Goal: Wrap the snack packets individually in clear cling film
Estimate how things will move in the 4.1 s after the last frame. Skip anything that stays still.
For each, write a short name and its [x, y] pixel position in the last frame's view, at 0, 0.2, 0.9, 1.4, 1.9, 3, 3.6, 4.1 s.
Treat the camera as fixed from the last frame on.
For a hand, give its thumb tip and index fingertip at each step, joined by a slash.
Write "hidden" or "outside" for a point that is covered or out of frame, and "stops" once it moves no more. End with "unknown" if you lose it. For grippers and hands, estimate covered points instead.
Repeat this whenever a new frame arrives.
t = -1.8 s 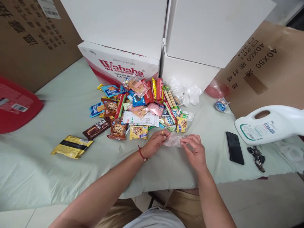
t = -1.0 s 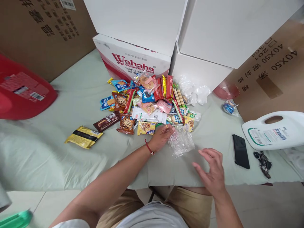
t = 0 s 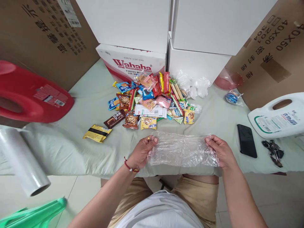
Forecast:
clear cling film sheet: [183, 150] [181, 147] [166, 145] [177, 153] [182, 152] [172, 151] [184, 156] [182, 152]
left hand: [160, 139]/[154, 144] [163, 138]/[157, 143] [147, 151]/[138, 146] [171, 140]/[162, 149] [168, 145]/[161, 156] [160, 149]/[163, 141] [160, 161]/[160, 147] [156, 167]/[157, 154]
right hand: [205, 138]/[206, 141] [204, 134]/[205, 132] [185, 153]/[185, 154] [194, 162]/[192, 162] [194, 158]/[201, 138] [178, 139]/[177, 142] [211, 145]/[209, 143] [160, 145]/[155, 141]

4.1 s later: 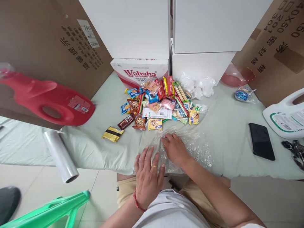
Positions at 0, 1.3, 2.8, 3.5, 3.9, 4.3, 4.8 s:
clear cling film sheet: [188, 151] [184, 152] [181, 153] [180, 149] [181, 148] [181, 149] [182, 151]
green-edged cracker packet: hidden hidden [192, 128] [179, 156] [180, 151] [179, 155] [182, 155]
left hand: [161, 164]/[162, 152] [169, 148]/[167, 133] [169, 168]/[170, 137] stops
right hand: [166, 144]/[162, 140] [198, 121]/[196, 121] [192, 136]/[192, 126] [184, 167]/[174, 151] [183, 158]/[177, 143] [183, 162]/[175, 148] [196, 177]/[192, 168]

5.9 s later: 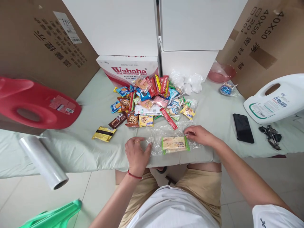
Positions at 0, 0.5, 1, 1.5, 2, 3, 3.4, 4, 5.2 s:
clear cling film sheet: [171, 141] [174, 139] [172, 139] [172, 142] [174, 145] [173, 148] [180, 142] [181, 144] [173, 139]
green-edged cracker packet: [175, 144] [177, 144] [177, 144] [172, 144] [173, 143] [172, 146] [175, 142] [175, 144] [173, 138]
long red snack packet: [169, 118] [168, 115] [175, 107] stops
left hand: [148, 142]/[143, 139] [173, 144]/[176, 138] [173, 145]/[173, 139] [169, 149]/[171, 151] [154, 145]/[158, 134] [159, 152]/[152, 153] [168, 145]/[173, 143] [172, 147]/[173, 141] [172, 147]/[172, 140]
right hand: [188, 136]/[185, 136] [171, 121]/[170, 116] [168, 125]/[169, 122] [173, 148]/[169, 148] [176, 153]/[161, 153] [174, 165]/[166, 155] [176, 166]/[170, 164] [192, 141]/[195, 144] [174, 146]/[169, 140]

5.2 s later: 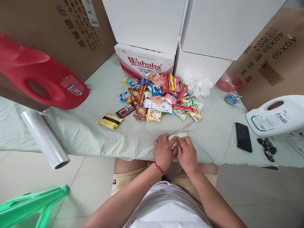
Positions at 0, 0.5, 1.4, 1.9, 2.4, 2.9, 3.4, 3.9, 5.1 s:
clear cling film sheet: [178, 137] [184, 139] [178, 142] [173, 143] [176, 147] [175, 147] [215, 121] [233, 106] [233, 106]
green-edged cracker packet: [178, 137] [184, 139] [178, 142] [173, 143] [176, 147] [175, 147] [215, 121] [233, 106] [233, 106]
clear cling film sheet: hidden hidden hidden hidden hidden hidden hidden [204, 89] [199, 93]
left hand: [175, 145]/[177, 138] [180, 142]/[185, 136] [178, 150]/[176, 137] [173, 148]/[173, 130] [158, 139]/[166, 129] [180, 141]/[177, 137] [154, 140]/[151, 140] [137, 141]/[136, 138] [147, 142]/[151, 142]
right hand: [179, 143]/[175, 137] [177, 151]/[175, 142] [181, 148]/[177, 137] [174, 151]/[172, 138] [178, 150]/[168, 146] [179, 145]/[173, 140] [214, 114]/[217, 120] [211, 96]/[208, 96] [199, 103]/[198, 104]

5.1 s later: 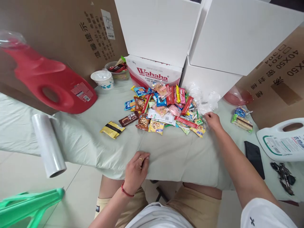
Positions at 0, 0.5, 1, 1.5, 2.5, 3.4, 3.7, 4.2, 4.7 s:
clear cling film sheet: [205, 106] [206, 107] [180, 144] [175, 152] [172, 154] [174, 153] [173, 153] [184, 162] [181, 155]
left hand: [147, 157]/[151, 156] [148, 157]/[151, 156] [180, 147]/[177, 145] [175, 151]/[174, 155] [179, 160]/[177, 162] [178, 159]/[177, 160] [176, 153]/[172, 155] [162, 147]/[165, 151] [175, 161]/[177, 164]
right hand: [205, 116]/[203, 117] [206, 108]/[207, 111] [187, 144]/[184, 146] [178, 158]/[176, 156] [180, 158]/[179, 154] [179, 157]/[176, 154] [177, 156]/[175, 154] [194, 155]/[193, 156] [191, 153]/[185, 159]

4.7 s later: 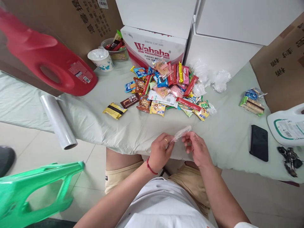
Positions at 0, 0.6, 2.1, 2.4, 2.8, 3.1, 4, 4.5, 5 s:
clear cling film sheet: [181, 134] [180, 135] hidden [159, 128] [176, 121] [173, 127] [169, 144] [173, 139] [174, 141]
left hand: [175, 140]/[177, 142] [169, 131]/[167, 140] unknown
right hand: [191, 132]/[185, 138] [191, 135]/[189, 139] [236, 82]/[237, 81] [244, 86]/[245, 83] [180, 121]/[181, 121] [193, 121]/[193, 124] [189, 130]/[191, 133] [187, 129]/[189, 135] [186, 133]/[185, 123]

